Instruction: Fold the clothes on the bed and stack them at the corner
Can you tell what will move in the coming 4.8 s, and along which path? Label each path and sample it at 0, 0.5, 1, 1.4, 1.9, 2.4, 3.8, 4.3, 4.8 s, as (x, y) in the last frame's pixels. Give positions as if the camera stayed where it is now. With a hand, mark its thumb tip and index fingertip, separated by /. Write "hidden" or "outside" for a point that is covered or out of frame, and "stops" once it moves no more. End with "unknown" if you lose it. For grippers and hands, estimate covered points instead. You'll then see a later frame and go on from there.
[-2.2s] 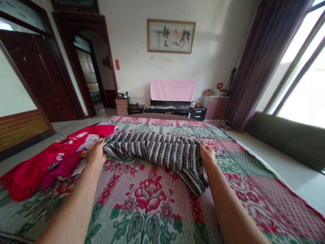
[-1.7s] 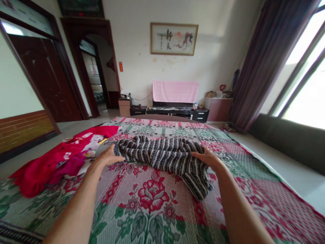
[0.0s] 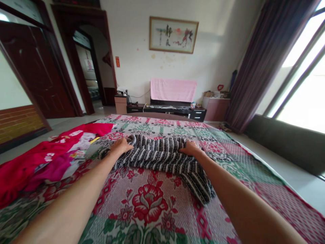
black and white striped sweater: (158, 155) (158, 153) (155, 142) (155, 143) (154, 143) (152, 142) (150, 145) (152, 148) (152, 150)
left hand: (133, 147)/(127, 143) (127, 138)/(127, 135) (133, 131)/(131, 120) (141, 158)/(139, 159) (118, 157)/(129, 146) (119, 144)/(120, 147) (109, 147)/(109, 141) (101, 151)/(103, 150) (147, 167)/(146, 166)
right hand: (180, 150)/(184, 143) (181, 137)/(183, 137) (178, 129)/(177, 120) (168, 163)/(164, 164) (178, 161)/(171, 156) (192, 156)/(189, 160) (163, 165)/(160, 167) (157, 173)/(152, 171) (190, 176)/(187, 169)

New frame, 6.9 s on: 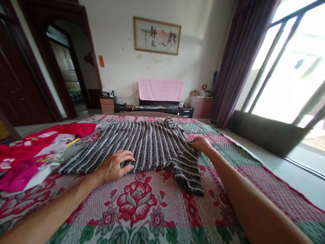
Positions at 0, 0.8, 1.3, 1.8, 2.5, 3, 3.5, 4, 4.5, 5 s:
left hand: (131, 166)/(134, 162) (132, 166)/(134, 162) (132, 165)/(134, 162) (132, 166)/(134, 162) (134, 163)/(138, 160) (152, 171)/(156, 171) (152, 171)/(156, 172) (122, 166)/(128, 159) (78, 169)/(87, 162) (75, 168)/(84, 164)
right hand: (191, 143)/(192, 139) (189, 137)/(188, 139) (193, 138)/(196, 147) (197, 146)/(199, 143) (190, 168)/(183, 167) (202, 178)/(189, 175) (199, 169)/(195, 174) (192, 166)/(188, 166) (184, 166)/(180, 163) (182, 168)/(174, 169)

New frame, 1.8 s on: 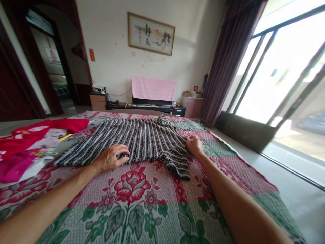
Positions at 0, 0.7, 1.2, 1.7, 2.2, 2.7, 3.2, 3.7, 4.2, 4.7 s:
left hand: (128, 158)/(129, 155) (129, 156)/(133, 153) (147, 162)/(150, 162) (147, 162)/(150, 163) (118, 158)/(124, 153) (74, 162)/(83, 156) (71, 161)/(79, 158) (67, 164)/(78, 156) (70, 161)/(81, 157) (68, 162)/(77, 159)
right hand: (187, 140)/(189, 139) (180, 159)/(174, 158) (190, 167)/(179, 164) (187, 159)/(184, 164) (182, 156)/(178, 157) (175, 155)/(172, 154) (173, 159)/(166, 160) (180, 171)/(169, 156) (188, 157)/(180, 153) (190, 172)/(178, 156)

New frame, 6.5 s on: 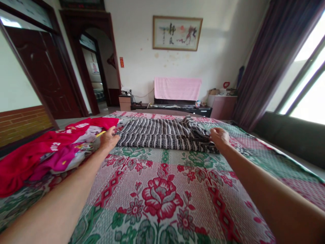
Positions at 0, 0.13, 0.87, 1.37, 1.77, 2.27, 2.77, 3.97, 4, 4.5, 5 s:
black and white striped sweater: (161, 134) (162, 134) (162, 134) (160, 134) (160, 145) (162, 146) (162, 145) (160, 145) stops
left hand: (118, 135)/(115, 128) (118, 136)/(118, 131) (117, 146)/(125, 142) (112, 142)/(118, 142) (108, 152)/(111, 153) (135, 145)/(133, 145) (135, 147)/(133, 145) (125, 147)/(123, 145) (122, 147)/(120, 144) (106, 147)/(102, 148) (106, 147)/(103, 146)
right hand: (207, 132)/(205, 132) (213, 132)/(211, 131) (201, 151)/(192, 146) (203, 144)/(195, 146) (209, 157)/(204, 161) (216, 153)/(224, 159) (212, 152)/(215, 157) (214, 155)/(214, 148) (214, 155)/(214, 148) (210, 151)/(216, 159) (216, 151)/(218, 157)

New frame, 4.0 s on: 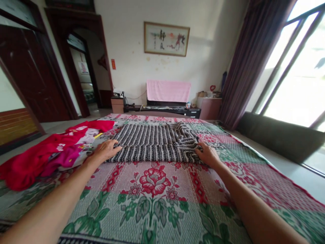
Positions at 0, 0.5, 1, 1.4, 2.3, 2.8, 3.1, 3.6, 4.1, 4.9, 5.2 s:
left hand: (120, 146)/(118, 143) (106, 147)/(102, 148) (106, 147)/(102, 145) (104, 147)/(100, 144) (122, 151)/(122, 149) stops
right hand: (197, 148)/(198, 144) (194, 146)/(199, 152) (198, 145)/(200, 150) (200, 150)/(205, 155) (187, 150)/(188, 146) (184, 148)/(180, 145) (175, 152)/(174, 144) (188, 142)/(183, 141) (203, 152)/(201, 153) (180, 151)/(178, 146) (180, 151)/(178, 146)

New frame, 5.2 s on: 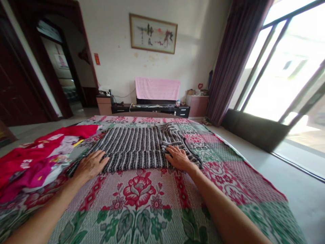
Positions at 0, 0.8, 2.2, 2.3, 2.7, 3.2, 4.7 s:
black and white striped sweater: (140, 148) (139, 147) (139, 152) (139, 153) (139, 157) stops
left hand: (105, 159)/(106, 154) (105, 163)/(103, 162) (83, 175)/(84, 177) (84, 176)/(84, 179) (96, 172)/(88, 179) (95, 146)/(98, 148) (102, 139)/(100, 136)
right hand: (166, 155)/(165, 149) (170, 161)/(169, 160) (185, 165)/(183, 169) (185, 167)/(183, 171) (176, 163)/(181, 167) (167, 155)/(165, 155) (174, 133)/(175, 130)

